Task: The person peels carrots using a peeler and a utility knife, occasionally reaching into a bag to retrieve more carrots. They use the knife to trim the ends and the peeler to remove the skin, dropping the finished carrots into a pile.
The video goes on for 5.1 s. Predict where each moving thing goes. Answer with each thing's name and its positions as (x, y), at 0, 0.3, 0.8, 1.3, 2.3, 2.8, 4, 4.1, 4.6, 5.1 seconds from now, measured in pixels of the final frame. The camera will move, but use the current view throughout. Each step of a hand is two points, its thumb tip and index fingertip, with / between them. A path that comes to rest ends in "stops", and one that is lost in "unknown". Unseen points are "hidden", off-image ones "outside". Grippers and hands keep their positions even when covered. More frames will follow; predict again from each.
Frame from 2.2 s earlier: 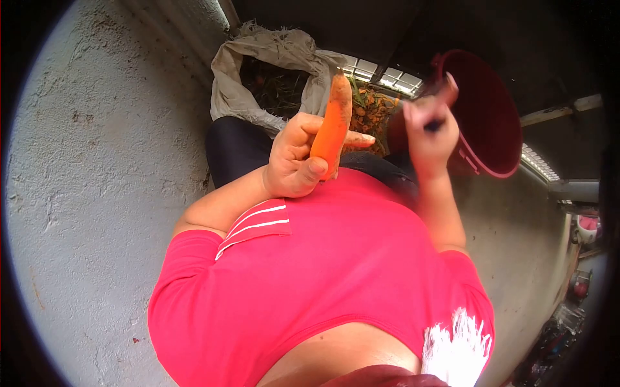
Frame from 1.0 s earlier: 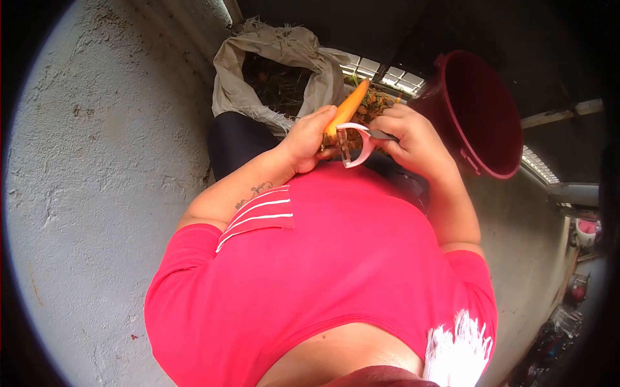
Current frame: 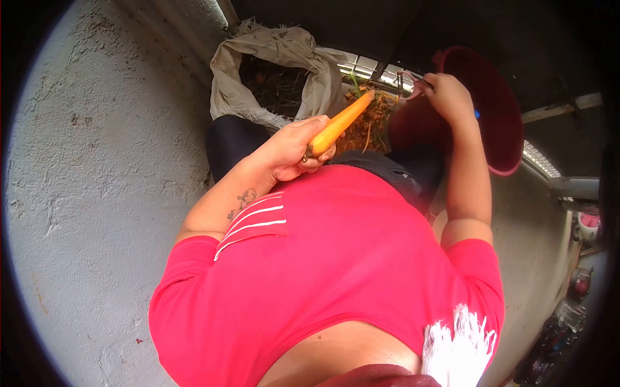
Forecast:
long tapered carrot: (339, 124) (339, 110) (338, 129) (336, 116) (330, 109) (325, 114) (344, 122) (340, 123) (333, 126) (340, 125)
pink Y-shaped peeler: (418, 88) (363, 131) (389, 101) (416, 91) (404, 103) (371, 117) (354, 144) (357, 140) (420, 89) (365, 125)
blue-handled knife: (426, 83) (381, 124) (403, 94) (430, 90) (422, 102) (388, 111) (367, 133) (370, 128) (436, 86) (380, 115)
left hand: (324, 114)/(341, 133) (325, 106)/(341, 120) (330, 119)/(345, 137) (319, 101)/(345, 133) (324, 110)/(341, 116) (312, 108)/(329, 113) (328, 117)/(343, 124) (327, 118)/(342, 124) (317, 115)/(340, 127) (327, 119)/(343, 129)
right hand: (428, 88)/(424, 84) (377, 127)/(377, 121) (402, 96)/(401, 92) (428, 92)/(428, 89) (413, 99)/(422, 101) (379, 113)/(389, 111) (370, 137)/(374, 131) (368, 132)/(374, 126) (428, 90)/(432, 87) (376, 118)/(380, 114)

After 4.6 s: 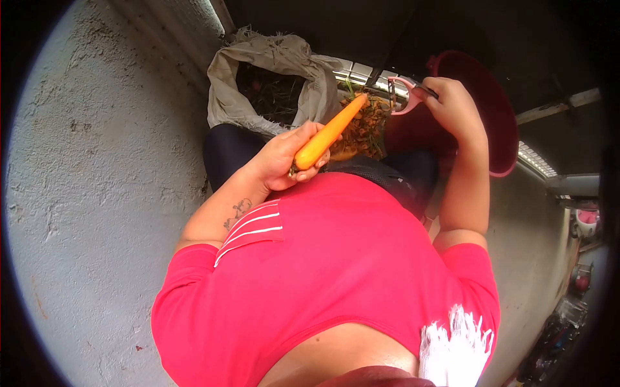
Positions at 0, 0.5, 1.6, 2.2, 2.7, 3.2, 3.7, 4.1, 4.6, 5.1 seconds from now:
long tapered carrot: (329, 134) (337, 132) (338, 143) (332, 111) (326, 112) (332, 114) (330, 105) (305, 99) (325, 107) (329, 119)
pink Y-shaped peeler: (414, 95) (360, 133) (380, 121) (344, 117) (321, 102) (311, 101) (342, 123) (331, 92) (337, 97) (339, 131)
blue-handled knife: (429, 92) (375, 122) (398, 109) (361, 117) (376, 143) (376, 131) (382, 122) (374, 123) (376, 126) (385, 135)
left hand: (313, 123)/(336, 134) (323, 126)/(339, 136) (323, 135)/(336, 143) (322, 112)/(339, 120) (328, 130)/(321, 112) (323, 124)/(325, 105) (331, 120)/(335, 112) (299, 98)/(319, 94) (287, 93)/(330, 96) (332, 134)/(329, 121)
right hand: (422, 96)/(426, 93) (371, 125)/(375, 121) (391, 113)/(394, 110) (354, 124)/(353, 121) (365, 114)/(363, 95) (367, 118)/(359, 93) (365, 114)/(363, 105) (350, 123)/(350, 118) (352, 125)/(359, 110) (378, 102)/(374, 106)

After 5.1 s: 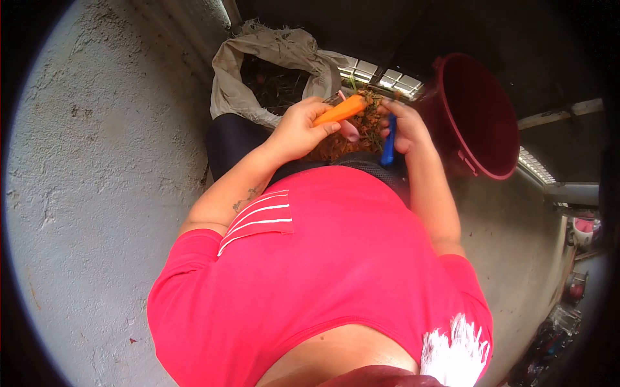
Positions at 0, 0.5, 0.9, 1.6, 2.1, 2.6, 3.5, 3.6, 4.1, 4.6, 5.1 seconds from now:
long tapered carrot: (337, 112) (338, 102) (341, 105) (343, 113) (493, 101) hidden hidden hidden hidden hidden hidden
short thick carrot: hidden hidden hidden hidden hidden hidden hidden (292, 74) (315, 56) (346, 103) (351, 102)
pink Y-shaped peeler: (346, 125) (334, 90) (329, 89) (345, 99) (353, 123) (382, 100) (403, 88) (403, 87) (392, 105) (348, 135) (357, 140)
blue-handled knife: (390, 132) (376, 140) (370, 118) (377, 134) (388, 122) (396, 114) (415, 100) (416, 99) (410, 125) (392, 148) (379, 133)
left hand: (339, 127)/(336, 115) (332, 116)/(333, 98) (326, 117)/(335, 100) (338, 127)/(340, 106) (337, 117)/(347, 114) (281, 88)/(283, 80) (299, 73)/(296, 71) (294, 70)/(291, 75) (297, 53)/(331, 60) (337, 96)/(362, 103) (340, 97)/(365, 93)
right hand: (384, 98)/(380, 103) (366, 105)/(357, 111) (366, 109)/(364, 120) (364, 104)/(353, 105) (404, 114)/(406, 90) (386, 111)/(384, 106) (407, 96)/(405, 90) (407, 95)/(405, 89) (395, 119)/(390, 107) (380, 147)/(381, 117) (361, 131)/(358, 127)

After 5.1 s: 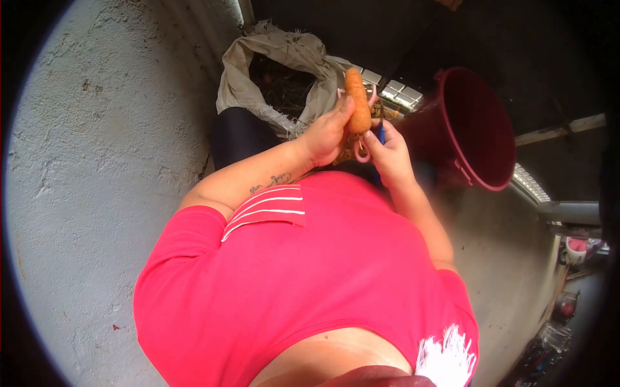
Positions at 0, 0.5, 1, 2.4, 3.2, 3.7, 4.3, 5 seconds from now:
short thick carrot: (356, 101) (343, 103) (348, 113) (332, 103) (338, 103) (318, 87) (344, 101) (347, 123)
pink Y-shaped peeler: (359, 137) (399, 115) (375, 96) (339, 78) (348, 81) (336, 97) (360, 112) (361, 135)
blue-handled knife: (381, 133) (422, 123) (395, 117) (375, 140) (376, 143) (400, 136) (376, 124) (382, 126)
left hand: (347, 94)/(370, 94) (337, 98)/(353, 107) (351, 120)/(361, 103) (341, 125)/(338, 95) (341, 122)/(340, 88) (328, 83)/(330, 80) (352, 98)/(360, 96) (342, 110)/(355, 124)
right hand: (364, 129)/(361, 126) (409, 117)/(402, 117) (382, 112)/(381, 102) (374, 116)/(362, 95) (376, 116)/(366, 93) (405, 105)/(389, 109) (365, 113)/(356, 108) (363, 131)/(371, 126)

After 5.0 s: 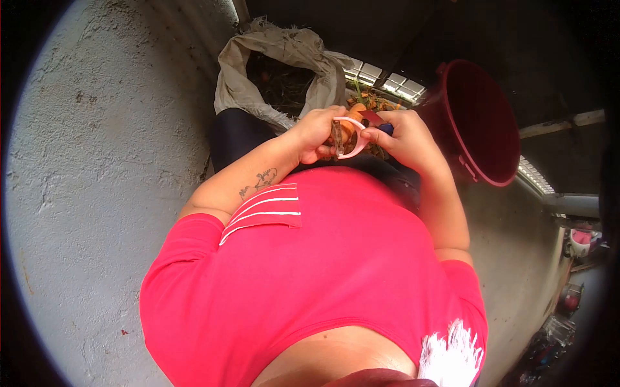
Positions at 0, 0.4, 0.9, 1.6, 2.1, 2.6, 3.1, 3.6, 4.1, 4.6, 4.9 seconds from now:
short thick carrot: (348, 123) (348, 135) (345, 128) (345, 119) (336, 106) (345, 116) (332, 103) (340, 115) (332, 111) (335, 126) (334, 113)
pink Y-shaped peeler: (362, 136) (367, 141) (404, 119) (363, 129) (388, 103) (372, 122) (394, 99) (356, 131) (386, 105) (381, 112) (393, 102)
blue-handled knife: (384, 127) (387, 128) (415, 111) (383, 116) (407, 98) (392, 112) (413, 95) (374, 120) (406, 100) (400, 105) (411, 97)
left hand: (342, 109)/(356, 123) (341, 121)/(354, 130) (338, 118)/(350, 126) (335, 105)/(348, 117) (325, 91)/(343, 110) (332, 101)/(346, 120) (321, 89)/(342, 111) (330, 103)/(343, 127) (325, 94)/(339, 117) (328, 107)/(342, 132) (323, 97)/(338, 119)
right hand: (364, 133)/(373, 126) (368, 136)/(375, 127) (405, 117)/(417, 114) (362, 122)/(371, 110) (386, 102)/(395, 96) (371, 117)/(374, 105) (396, 97)/(405, 94) (357, 126)/(361, 111) (386, 100)/(395, 96) (382, 108)/(387, 100) (391, 98)/(400, 94)

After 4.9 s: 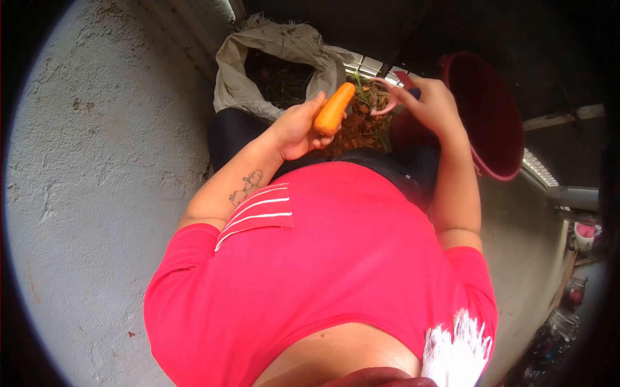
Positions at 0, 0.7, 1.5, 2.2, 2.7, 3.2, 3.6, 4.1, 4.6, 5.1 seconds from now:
pink Y-shaped peeler: (394, 97) (364, 129) (364, 125) (367, 115) (393, 91) (353, 126) (396, 96) (356, 124) (400, 95) (361, 127)
blue-handled knife: (413, 92) (386, 114) (382, 113) (386, 103) (404, 84) (371, 112) (408, 90) (375, 113) (418, 94) (380, 114)
left hand: (322, 93)/(339, 116) (331, 102)/(343, 120) (328, 100)/(347, 116) (318, 96)/(336, 112) (316, 96)/(338, 118) (330, 103)/(346, 115) (323, 104)/(337, 119) (330, 99)/(343, 117) (322, 91)/(345, 110) (329, 106)/(345, 122)
right hand: (392, 93)/(402, 89) (366, 122)/(374, 111) (361, 119)/(369, 105) (365, 108)/(376, 99) (389, 87)/(404, 86) (350, 121)/(362, 107) (396, 93)/(406, 90) (353, 119)/(364, 106) (401, 93)/(412, 91) (361, 119)/(370, 104)

